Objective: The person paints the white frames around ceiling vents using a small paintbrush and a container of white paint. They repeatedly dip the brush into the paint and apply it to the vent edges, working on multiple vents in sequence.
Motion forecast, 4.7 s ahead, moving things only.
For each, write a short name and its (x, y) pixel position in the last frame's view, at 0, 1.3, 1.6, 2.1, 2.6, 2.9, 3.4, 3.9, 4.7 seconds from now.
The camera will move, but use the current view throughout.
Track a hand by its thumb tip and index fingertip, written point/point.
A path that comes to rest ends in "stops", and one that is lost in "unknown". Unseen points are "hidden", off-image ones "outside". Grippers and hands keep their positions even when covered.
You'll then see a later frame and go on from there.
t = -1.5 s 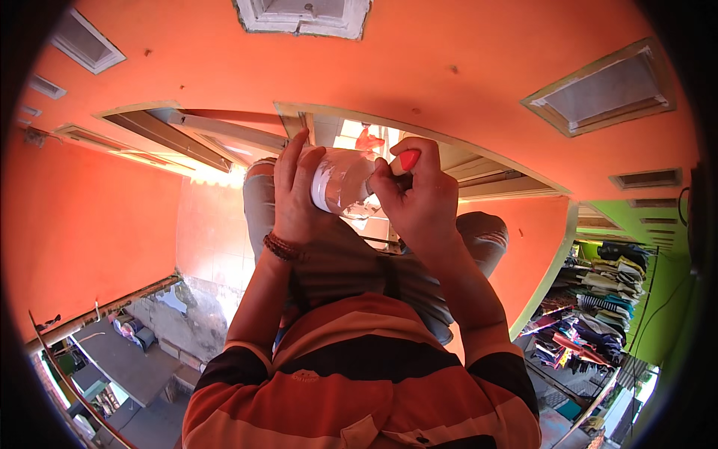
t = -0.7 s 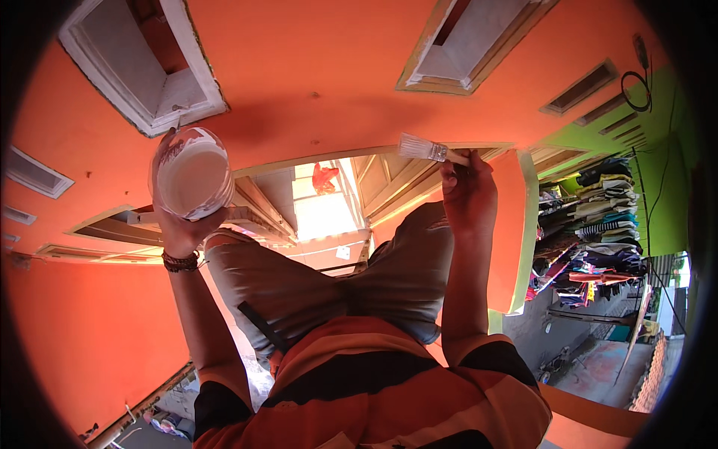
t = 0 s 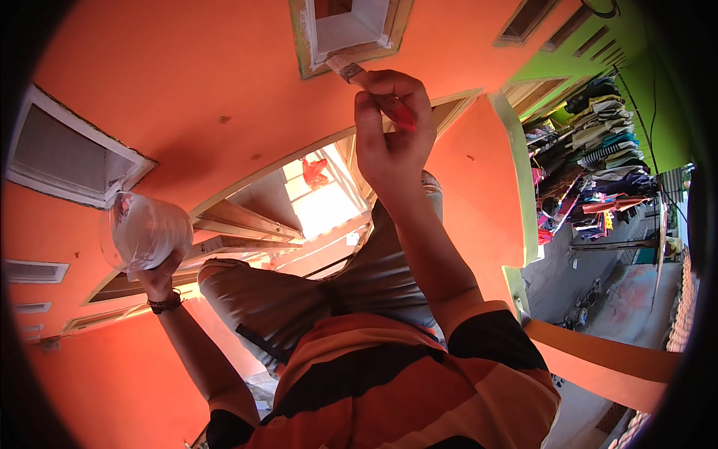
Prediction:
small paintbrush with red-tipped handle: (368, 86) (353, 86) (360, 85) (374, 49) (390, 44) (396, 47) (383, 46) (379, 56) (379, 50)
left hand: (175, 253)/(137, 214) (179, 248)/(140, 209) (178, 249)/(138, 207) (178, 252)/(128, 204) (178, 251)/(126, 202) (178, 248)/(127, 203) (178, 245)/(132, 203) stops
right hand: (363, 100)/(375, 87) (346, 100)/(357, 87) (353, 98)/(363, 85) (378, 39)/(381, 32) (391, 35)/(394, 31) (399, 38)/(408, 32) (383, 43)/(394, 35) (374, 53)/(384, 44) (377, 50)/(386, 40)

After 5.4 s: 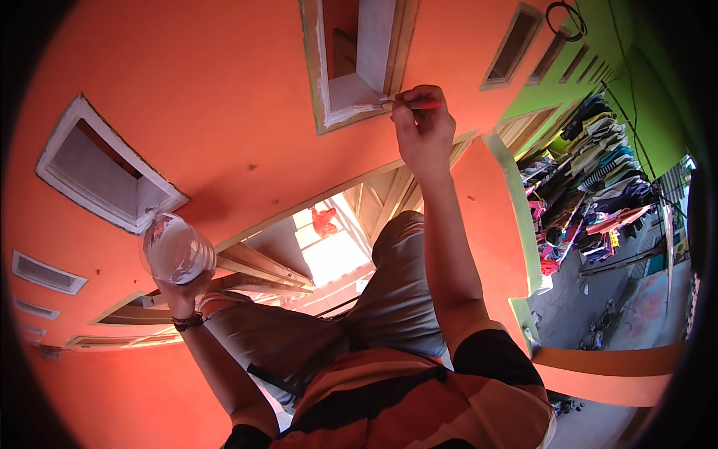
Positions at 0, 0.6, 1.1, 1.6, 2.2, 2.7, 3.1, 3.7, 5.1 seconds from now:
small paintbrush with red-tipped handle: (398, 106) (385, 124) (394, 122) (384, 117) (400, 114) (395, 109) (385, 107) (420, 102) (411, 118)
right hand: (396, 104)/(405, 98) (377, 129)/(385, 121) (387, 123)/(397, 115) (386, 117)/(391, 113) (408, 105)/(412, 103) (395, 105)/(401, 100) (380, 107)/(387, 99) (414, 100)/(421, 95) (405, 119)/(417, 114)

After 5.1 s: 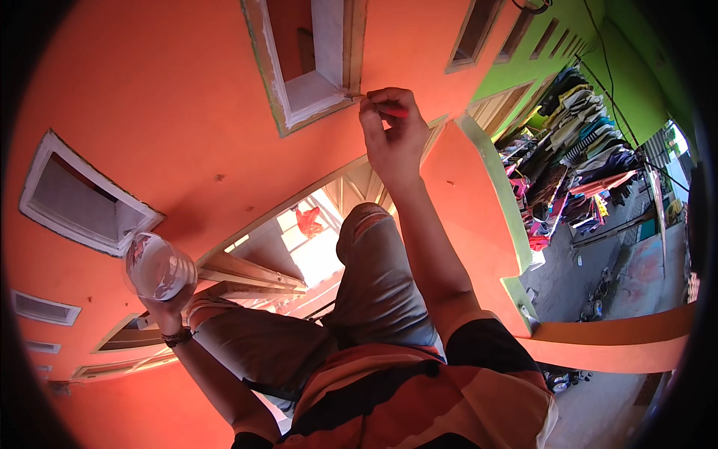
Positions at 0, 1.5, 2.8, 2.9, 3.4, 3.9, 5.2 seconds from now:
small paintbrush with red-tipped handle: (370, 104) (374, 98) (348, 122) (358, 120) (366, 103) (382, 84) (365, 71)
right hand: (364, 106)/(375, 100) (370, 99)/(379, 92) (344, 128)/(346, 125) (353, 126)/(356, 124) (366, 104)/(370, 100) (381, 79)/(385, 75) (363, 60)/(364, 57)

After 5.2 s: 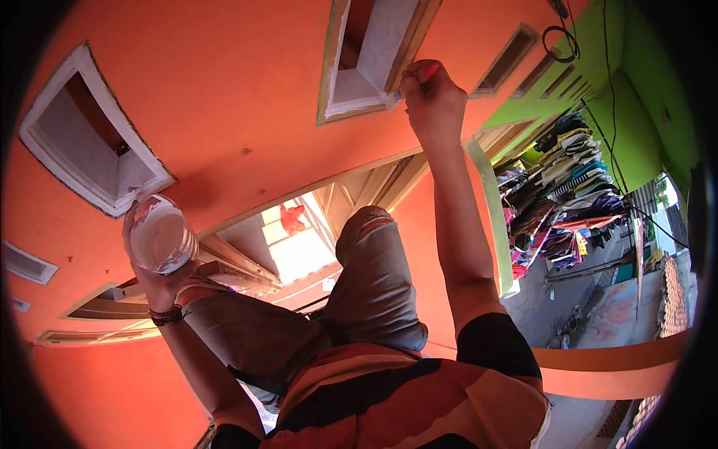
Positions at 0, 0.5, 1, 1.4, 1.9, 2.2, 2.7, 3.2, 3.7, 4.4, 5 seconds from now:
right hand: (413, 75)/(414, 72) (408, 75)/(409, 73) (404, 76)/(406, 73) (408, 78)/(410, 74) (405, 80)/(407, 77) (401, 79)/(403, 77) (402, 78)/(404, 76) (403, 78)/(404, 77) (414, 73)/(414, 71) (405, 83)/(409, 78) (397, 90)/(400, 84)

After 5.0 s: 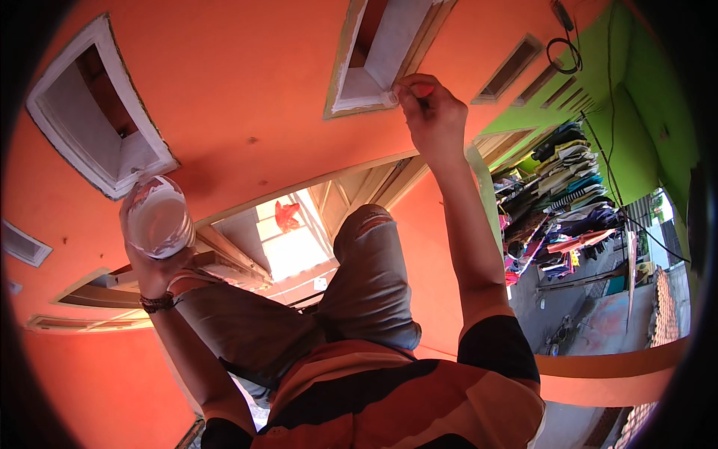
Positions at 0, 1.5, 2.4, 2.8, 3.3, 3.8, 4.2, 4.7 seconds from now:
small paintbrush with red-tipped handle: (408, 94) (412, 100) (414, 98) (419, 96) (412, 110) (431, 94) (423, 100) (419, 80)
right hand: (405, 90)/(409, 84) (411, 88)/(415, 89) (408, 92)/(413, 90) (416, 95)/(421, 90) (406, 111)/(409, 104) (428, 97)/(434, 90) (415, 95)/(430, 98) (411, 79)/(422, 82)

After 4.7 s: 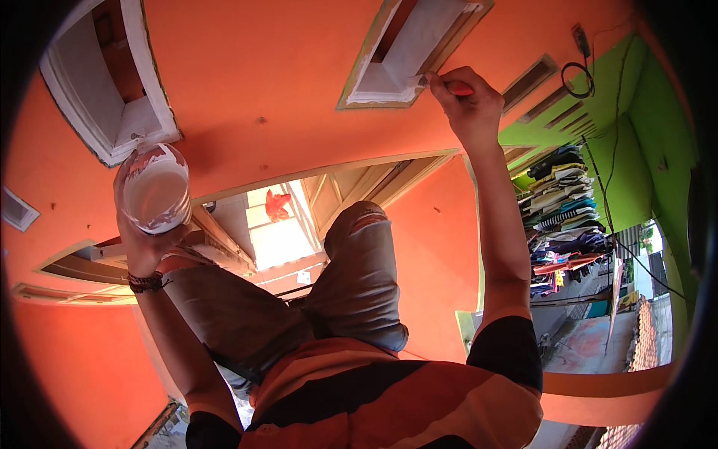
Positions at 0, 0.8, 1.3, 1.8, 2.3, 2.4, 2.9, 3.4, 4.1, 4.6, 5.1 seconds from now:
small paintbrush with red-tipped handle: (438, 83) (429, 87) (437, 82) (437, 75) (425, 89) (445, 75) (444, 116) (451, 90) (453, 81) (435, 62) (422, 82)
right hand: (430, 81)/(440, 86) (423, 79)/(435, 83) (429, 74)/(441, 79) (430, 67)/(443, 75) (420, 83)/(433, 82) (439, 72)/(452, 73) (444, 109)/(451, 111) (459, 85)/(464, 83) (454, 68)/(455, 70) (427, 63)/(439, 57) (414, 81)/(423, 73)

